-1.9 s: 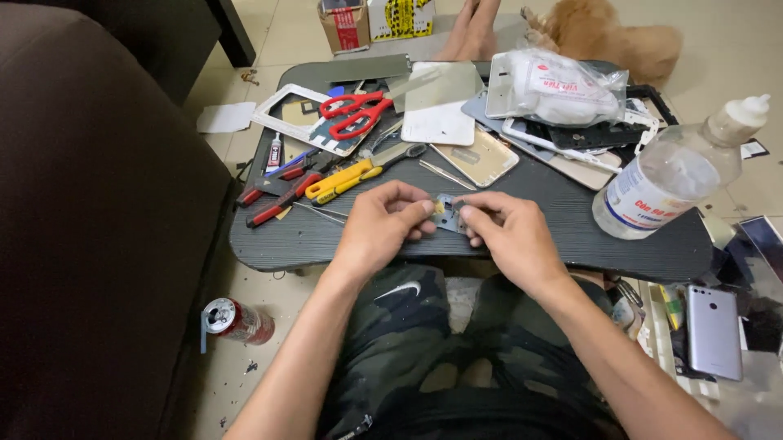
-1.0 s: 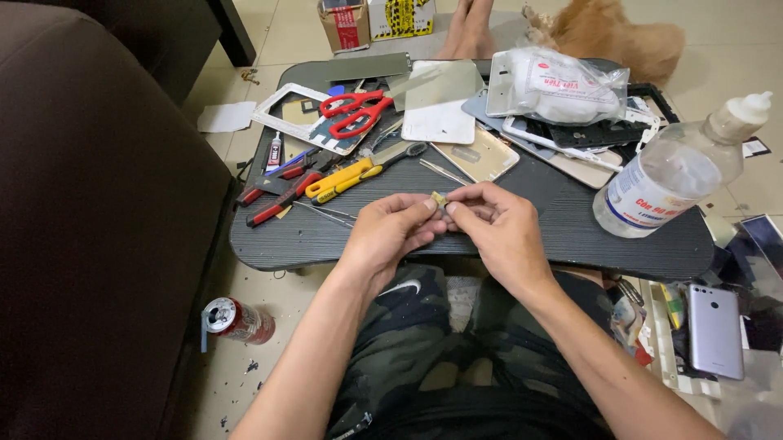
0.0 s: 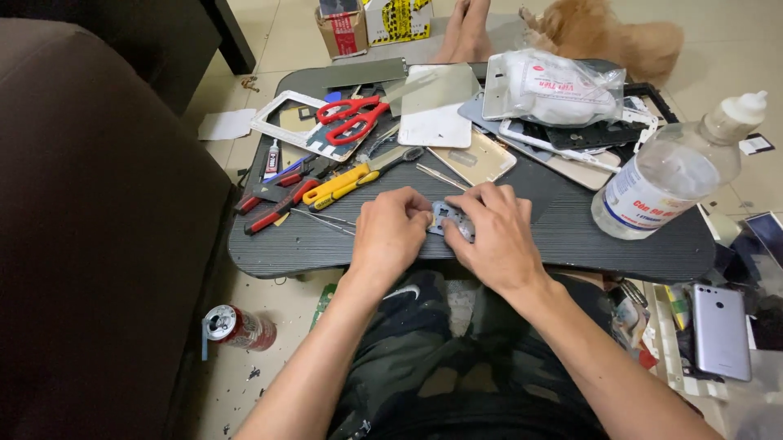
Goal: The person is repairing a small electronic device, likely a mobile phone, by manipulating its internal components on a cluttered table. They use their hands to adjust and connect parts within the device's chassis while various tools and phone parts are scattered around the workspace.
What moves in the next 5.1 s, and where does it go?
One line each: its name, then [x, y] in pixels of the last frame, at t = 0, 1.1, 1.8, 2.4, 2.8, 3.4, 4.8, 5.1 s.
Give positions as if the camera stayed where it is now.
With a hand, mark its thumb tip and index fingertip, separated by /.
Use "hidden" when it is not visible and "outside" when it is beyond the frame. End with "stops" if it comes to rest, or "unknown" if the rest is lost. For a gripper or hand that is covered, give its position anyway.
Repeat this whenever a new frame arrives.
small yellow sponge piece: hidden hidden hidden hidden hidden hidden [425, 195] [432, 234]
left hand: [426, 220]/[429, 212] [420, 220]/[419, 223] [416, 228]/[419, 233] [415, 218]/[416, 224] [415, 220]/[417, 225] [415, 219]/[416, 225] [417, 193]/[419, 186] [418, 235]/[420, 232]
right hand: [444, 220]/[449, 203] [443, 223]/[445, 206] [442, 224]/[442, 207] [441, 222]/[442, 206] [442, 221]/[441, 204] [440, 223]/[439, 207] [438, 242]/[453, 215] [444, 245]/[445, 217]

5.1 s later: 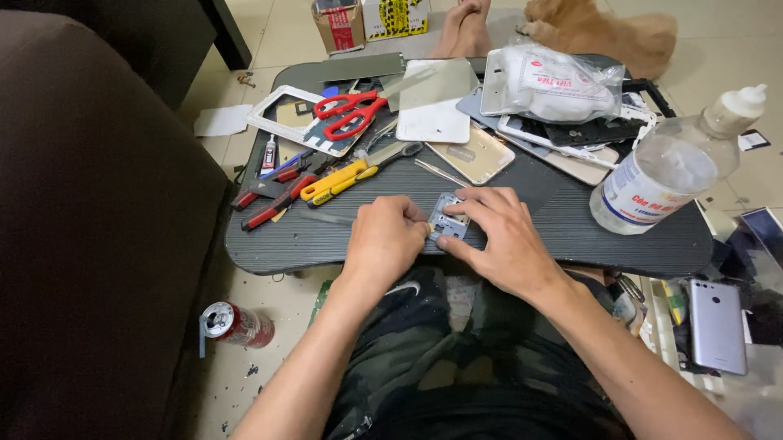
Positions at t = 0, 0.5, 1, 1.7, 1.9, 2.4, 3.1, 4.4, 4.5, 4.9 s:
small yellow sponge piece: [431, 229] [434, 222] hidden hidden hidden [437, 201] hidden hidden hidden hidden
left hand: [417, 229]/[419, 227] [418, 221]/[422, 224] [421, 196]/[425, 201] [420, 196]/[421, 200] [420, 193]/[425, 198] [421, 196]/[419, 196] [425, 202]/[422, 202] [425, 208]/[418, 208] [418, 211]/[415, 211] [415, 211]/[415, 216]

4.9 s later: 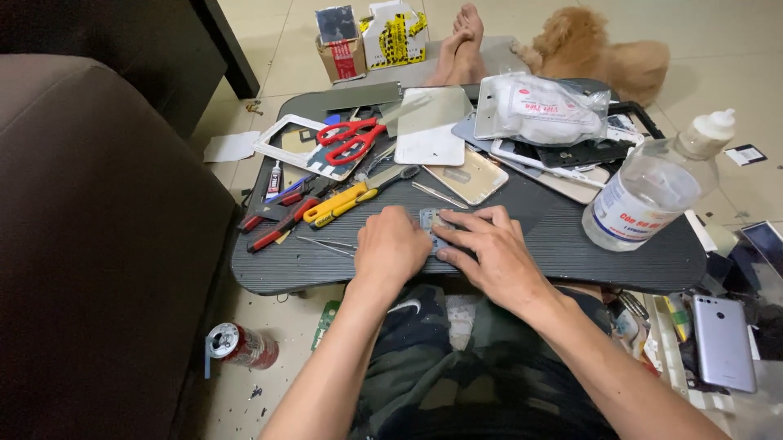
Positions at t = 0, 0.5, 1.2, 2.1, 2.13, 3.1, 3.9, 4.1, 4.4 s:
blue-gray phone chassis plate: [434, 232] [438, 229] [442, 230] [446, 230] [446, 230] [447, 230] [455, 225] [463, 227] [471, 209]
left hand: [412, 234]/[412, 238] [416, 226]/[415, 224] [420, 228]/[422, 225] [427, 226]/[426, 223] [427, 226]/[427, 223] [429, 227]/[428, 223] [431, 225]/[429, 219] [431, 221]/[431, 214] [434, 209]/[435, 200]
right hand: [441, 254]/[430, 230] [441, 250]/[432, 225] [442, 253]/[447, 216] [443, 254]/[444, 221] [443, 254]/[445, 221] [442, 256]/[446, 219] [441, 258]/[460, 197] [448, 236]/[459, 197] [475, 196]/[486, 187]

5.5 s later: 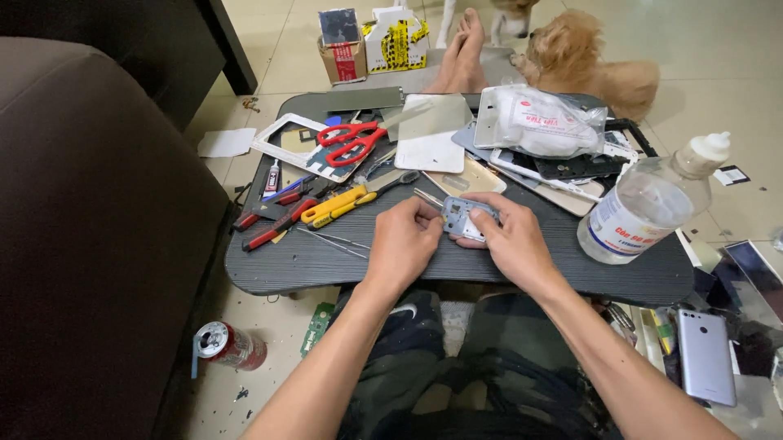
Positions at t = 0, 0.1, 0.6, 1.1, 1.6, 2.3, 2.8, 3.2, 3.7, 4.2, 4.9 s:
small yellow sponge piece: hidden hidden hidden [442, 208] hidden hidden hidden hidden [456, 232] [452, 238] [452, 238]
right hand: [476, 210]/[459, 193] [474, 214]/[457, 197] [478, 214]/[460, 198] [473, 219]/[456, 204] [475, 216]/[462, 198] [475, 219]/[460, 202] [469, 217]/[454, 198] [474, 217]/[456, 199] [473, 215]/[458, 197] [486, 208]/[474, 188] [479, 211]/[468, 195]

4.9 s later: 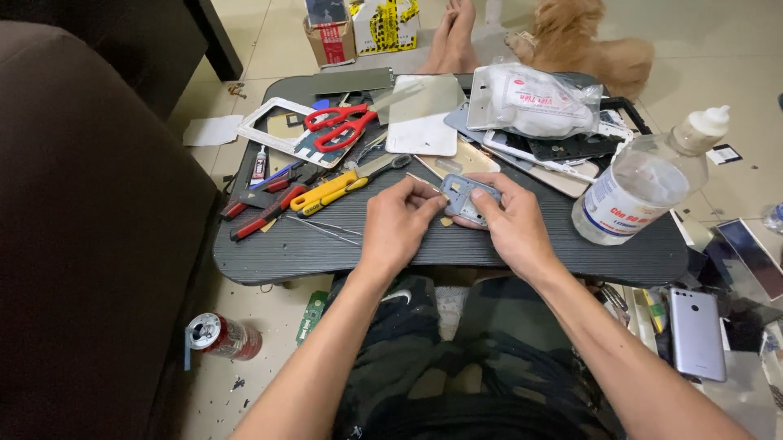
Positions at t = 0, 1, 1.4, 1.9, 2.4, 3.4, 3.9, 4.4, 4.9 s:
blue-gray phone chassis plate: [469, 200] [461, 207] [457, 211] [457, 206] [442, 215] [432, 215] stops
small yellow sponge piece: [447, 221] hidden hidden [433, 194] [423, 192] [420, 194] [422, 211] stops
left hand: [442, 205]/[436, 200] [439, 202]/[436, 190] [447, 205]/[433, 198] [427, 195]/[430, 188] [417, 191]/[422, 185] [414, 197]/[410, 198] [417, 216]/[413, 210] stops
right hand: [475, 192]/[464, 175] [469, 197]/[450, 184] [464, 200]/[446, 187] [460, 203]/[448, 188] [469, 222]/[443, 197] [416, 230]/[442, 193] stops

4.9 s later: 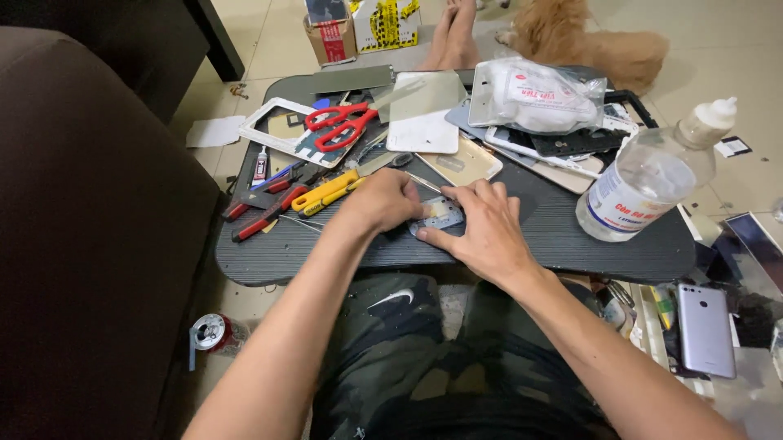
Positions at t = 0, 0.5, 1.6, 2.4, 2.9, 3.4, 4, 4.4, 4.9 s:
left hand: [422, 215]/[416, 211] [427, 215]/[421, 211] [418, 212]/[409, 211] [397, 184]/[399, 180] [415, 205]/[418, 199] [411, 222]/[412, 219] [410, 223]/[410, 222] [411, 217]/[410, 217] [417, 207]/[407, 211]
right hand: [420, 235]/[444, 192] [422, 234]/[445, 193] [421, 236]/[444, 193] [430, 286]/[426, 277] [405, 289]/[403, 288] [428, 236]/[439, 217] [431, 247]/[433, 218] stops

